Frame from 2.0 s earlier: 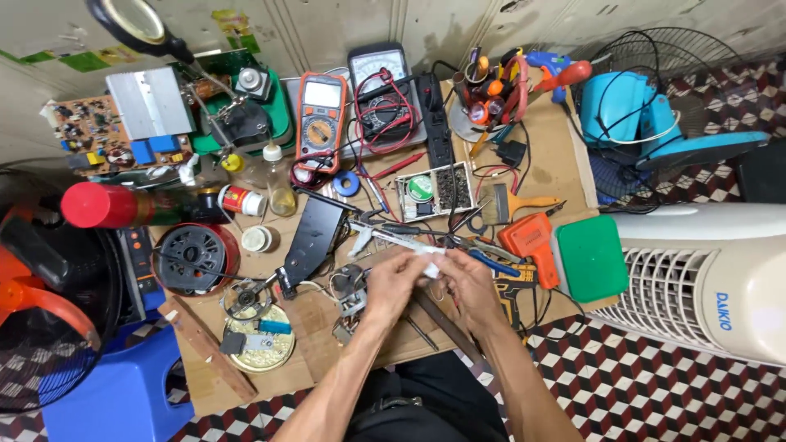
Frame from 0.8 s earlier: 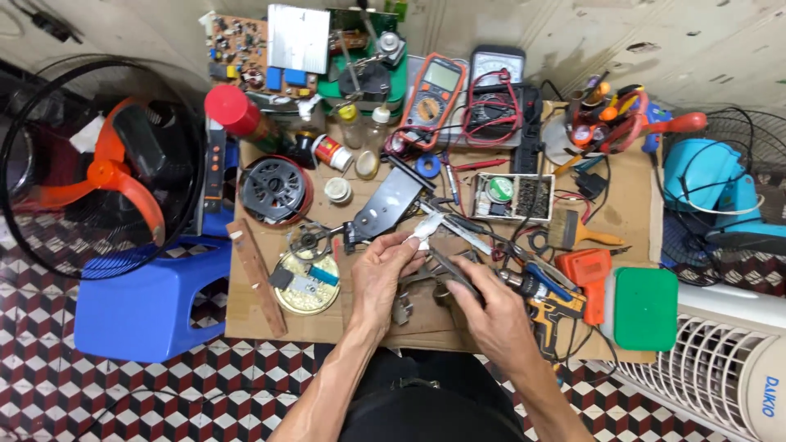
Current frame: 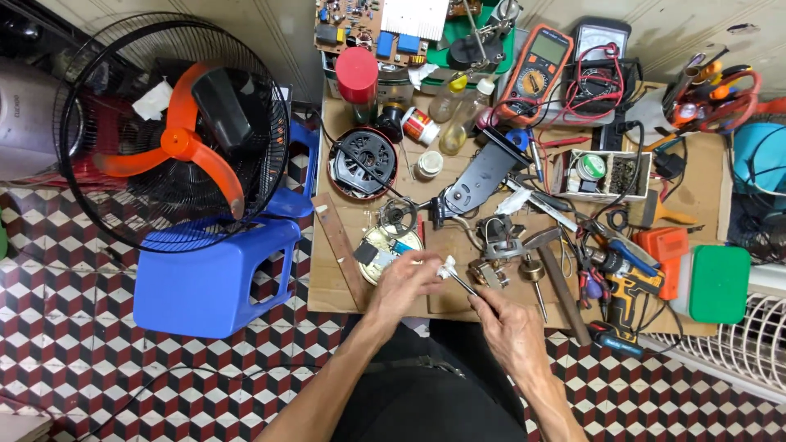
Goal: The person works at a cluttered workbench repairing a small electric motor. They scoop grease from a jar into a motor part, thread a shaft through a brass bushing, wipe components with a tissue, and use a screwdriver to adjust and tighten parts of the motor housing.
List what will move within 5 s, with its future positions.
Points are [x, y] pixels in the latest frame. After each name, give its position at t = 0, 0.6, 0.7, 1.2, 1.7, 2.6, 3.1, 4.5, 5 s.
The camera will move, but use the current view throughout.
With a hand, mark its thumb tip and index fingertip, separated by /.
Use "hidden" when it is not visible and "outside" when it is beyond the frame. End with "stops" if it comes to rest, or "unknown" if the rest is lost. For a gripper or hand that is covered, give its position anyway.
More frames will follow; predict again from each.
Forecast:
small white tissue wad: [447, 266] [445, 274] [443, 271] [407, 241] [385, 255] [390, 253] hidden hidden hidden
long metal tweezers: [465, 285] [463, 295] [462, 293] [432, 264] [405, 275] [400, 267] [407, 268] hidden hidden
gray metal motor end housing: [397, 216] [394, 219] [394, 220] [390, 243] [383, 256] [379, 253] [393, 252] [419, 251] [414, 248]
left hand: [436, 263]/[436, 255] [386, 195]/[389, 209] [388, 198]/[392, 212] [367, 220]/[399, 228] [357, 237]/[384, 235] [374, 244]/[375, 241] [398, 244]/[388, 243] [433, 260]/[412, 246] [427, 257]/[410, 242]
right hand: [475, 301]/[477, 289] [471, 310]/[472, 302] [469, 305]/[469, 299] [435, 274]/[439, 262] [411, 286]/[412, 277] [405, 275]/[403, 271] [407, 272]/[414, 251] [431, 262]/[427, 278] [430, 263]/[420, 257]

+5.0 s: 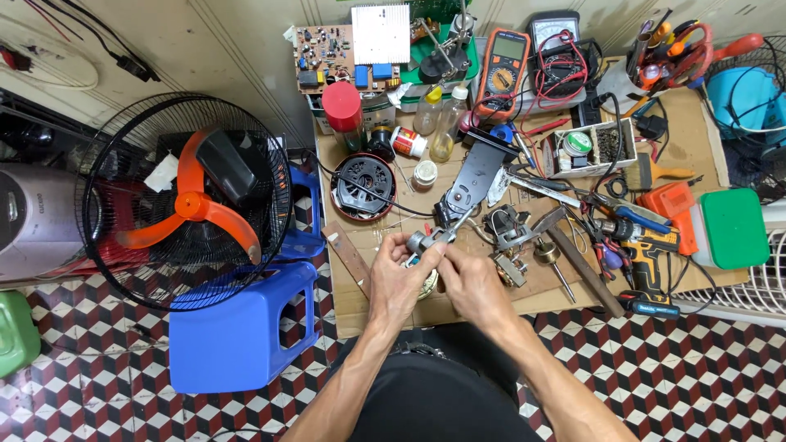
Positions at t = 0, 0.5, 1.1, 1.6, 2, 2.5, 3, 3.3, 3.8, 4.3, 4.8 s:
small white tissue wad: hidden [420, 264] [451, 236] [418, 237] [410, 234] [410, 233] [411, 234] [416, 238] stops
long metal tweezers: hidden [452, 298] [463, 260] [444, 246] [425, 245] [426, 245] [491, 296] [537, 244] [505, 260] [484, 265] [486, 255]
gray metal motor end housing: [425, 243] [381, 223] [381, 227] [399, 233] [410, 238] [415, 236] [410, 235] [414, 238] [426, 243] stops
left hand: [439, 248]/[419, 240] [373, 217]/[367, 211] [345, 211]/[390, 213] [368, 217]/[396, 220] [382, 225]/[411, 228] [402, 230]/[410, 221] [404, 229]/[408, 219] [406, 235]/[411, 223] [417, 242]/[420, 221] [405, 236]/[422, 221] [392, 224]/[421, 221]
right hand: [442, 256]/[432, 253] [435, 259]/[427, 270] [468, 244]/[456, 254] [428, 242]/[430, 233] [423, 241]/[420, 226] [436, 260]/[430, 243] [488, 274]/[483, 258] [526, 255]/[506, 235] [466, 257]/[465, 242] [447, 262]/[445, 247] [449, 252]/[447, 240]

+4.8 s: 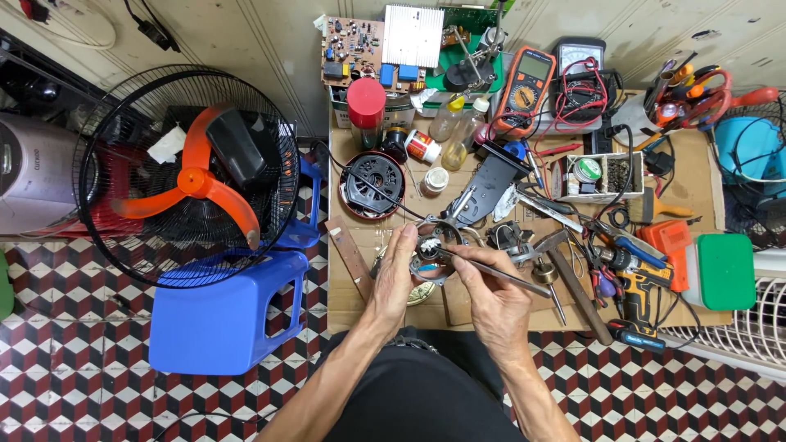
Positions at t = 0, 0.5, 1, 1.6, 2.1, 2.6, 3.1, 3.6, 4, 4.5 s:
small white tissue wad: [429, 246] [440, 252] [426, 263] [438, 255] [427, 261] [446, 250] [468, 246] [441, 265] [436, 269] [433, 266]
long metal tweezers: [496, 273] [493, 290] [475, 308] [483, 298] [469, 306] [502, 264] [503, 263] [510, 263] [502, 248] [523, 272]
gray metal motor end housing: [434, 248] [433, 250] [430, 254] [432, 255] [436, 254] [431, 236] [418, 244] [432, 259] [434, 265] [432, 266]
left hand: [404, 229]/[432, 229] [399, 233]/[429, 231] [397, 235]/[430, 236] [399, 238]/[428, 234] [402, 236]/[431, 236] [407, 231]/[430, 223] [407, 239]/[403, 218] [449, 279]/[439, 240] [451, 282]/[437, 254] [449, 283]/[433, 252]
right hand: [459, 265]/[459, 252] [463, 272]/[464, 263] [442, 288]/[441, 280] [454, 278]/[456, 271] [440, 285]/[438, 278] [485, 259]/[482, 253] [500, 259]/[498, 256] [486, 260]/[485, 260] [461, 255]/[463, 254] [486, 269]/[488, 259]

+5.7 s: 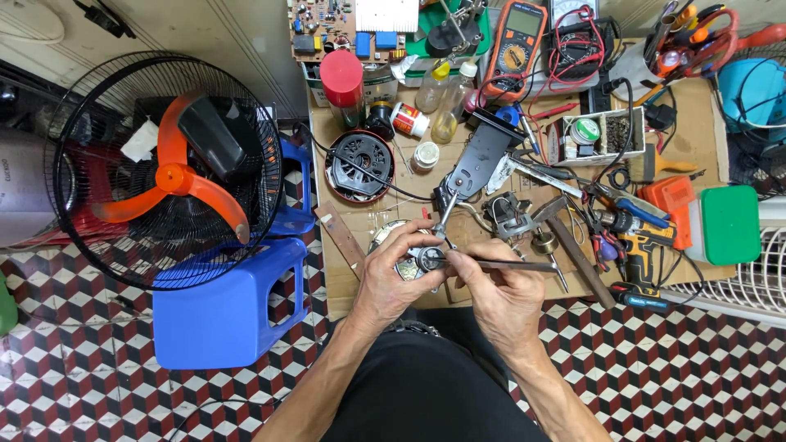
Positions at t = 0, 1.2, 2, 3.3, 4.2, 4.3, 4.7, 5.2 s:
small white tissue wad: [431, 258] [438, 248] [436, 249] [443, 247] [449, 239] [465, 232] [471, 233] [482, 238]
long metal tweezers: [496, 263] [509, 277] [507, 275] [511, 292] [546, 261] [558, 256] [559, 252] [522, 253]
gray metal motor end housing: [426, 255] [431, 249] [429, 248] [436, 246] [427, 242] [426, 241] [423, 241] [387, 244]
left hand: [446, 274]/[438, 240] [448, 263]/[438, 233] [447, 262]/[433, 232] [452, 261]/[442, 228] [446, 255]/[433, 223] [444, 253]/[429, 224] [441, 254]/[427, 224] [407, 254]/[389, 228]
right hand: [456, 259]/[458, 254] [462, 261]/[464, 249] [465, 260]/[465, 250] [466, 266]/[464, 257] [512, 245]/[503, 241] [533, 242]/[520, 237] [546, 238]/[529, 236] [532, 236]/[520, 242]

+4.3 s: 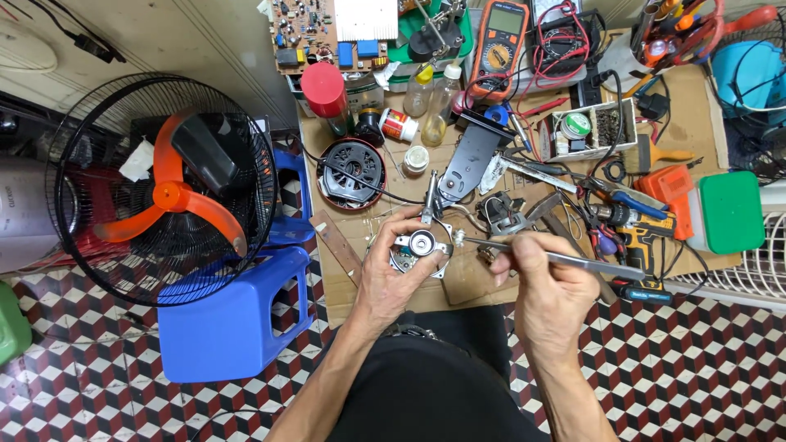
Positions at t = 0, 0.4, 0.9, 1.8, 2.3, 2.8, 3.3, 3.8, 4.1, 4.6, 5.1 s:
small white tissue wad: [458, 236] [465, 237] [480, 240] hidden hidden hidden hidden hidden hidden hidden hidden
long metal tweezers: [553, 257] [555, 252] [521, 254] [455, 234] hidden hidden hidden hidden hidden hidden hidden
gray metal motor end housing: [421, 247] [419, 247] [384, 251] [313, 289] [388, 256] [447, 247] [476, 227] [477, 237] [476, 238] [482, 233] [493, 230]
brass-colored rotor with shaft: [545, 242] [545, 242] [545, 242] [545, 242] [545, 242] [545, 239] [556, 236] [518, 237] [513, 237] [516, 234] [521, 234]
left hand: [440, 258]/[424, 229] [437, 258]/[423, 229] [404, 259]/[386, 234] [303, 288]/[298, 272] [365, 247]/[390, 244] [425, 238]/[451, 235] [450, 224]/[475, 213] [450, 232]/[463, 220] [456, 229]/[465, 220] [462, 227]/[469, 217] [475, 220]/[483, 219]
right hand: [526, 243]/[513, 238] [540, 238]/[523, 237] [530, 237]/[518, 243] [431, 230]/[429, 226] [453, 270]/[448, 243] [536, 252]/[555, 231] [552, 261]/[548, 216] [516, 257]/[513, 215] [514, 259]/[512, 218] [514, 256]/[520, 222] [518, 254]/[513, 235]

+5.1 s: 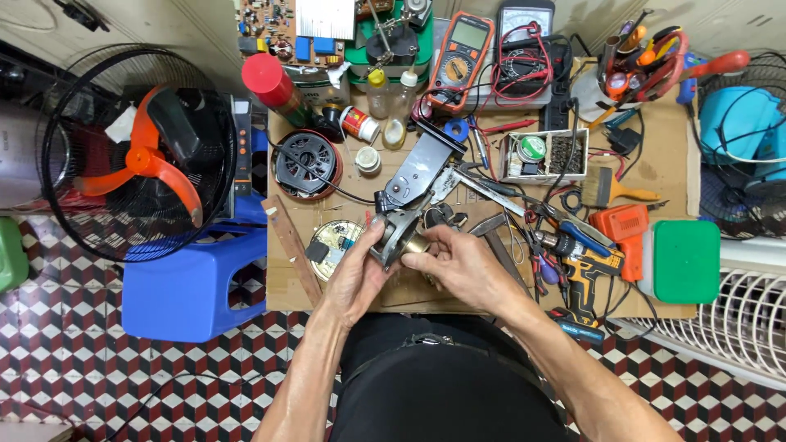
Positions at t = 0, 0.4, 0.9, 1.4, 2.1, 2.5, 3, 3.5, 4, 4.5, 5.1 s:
gray metal motor end housing: [397, 237] [407, 248] [438, 257] [440, 265] [442, 281] [448, 288] [449, 289] [419, 271] [356, 252] [339, 222] [321, 209]
brass-colored rotor with shaft: [415, 244] [424, 253] [446, 257] [448, 264] [445, 278] [455, 284] [456, 284] [437, 273] [434, 268] [446, 243] [469, 216]
left hand: [375, 225]/[393, 226] [386, 237]/[412, 224] [449, 275]/[430, 218] [453, 286]/[439, 229] [450, 306]/[443, 248] [457, 318]/[450, 256] [460, 318]/[452, 257] [396, 262]/[410, 247] [333, 247]/[356, 242] [323, 219]/[348, 216] [311, 225]/[323, 234]
right hand: [407, 263]/[418, 245] [422, 267]/[418, 263] [447, 277]/[449, 236] [453, 283]/[455, 236] [455, 299]/[451, 251] [457, 304]/[453, 253] [455, 304]/[455, 254] [424, 293]/[434, 254] [422, 292]/[438, 251] [432, 256]/[446, 235] [471, 212]/[464, 202]

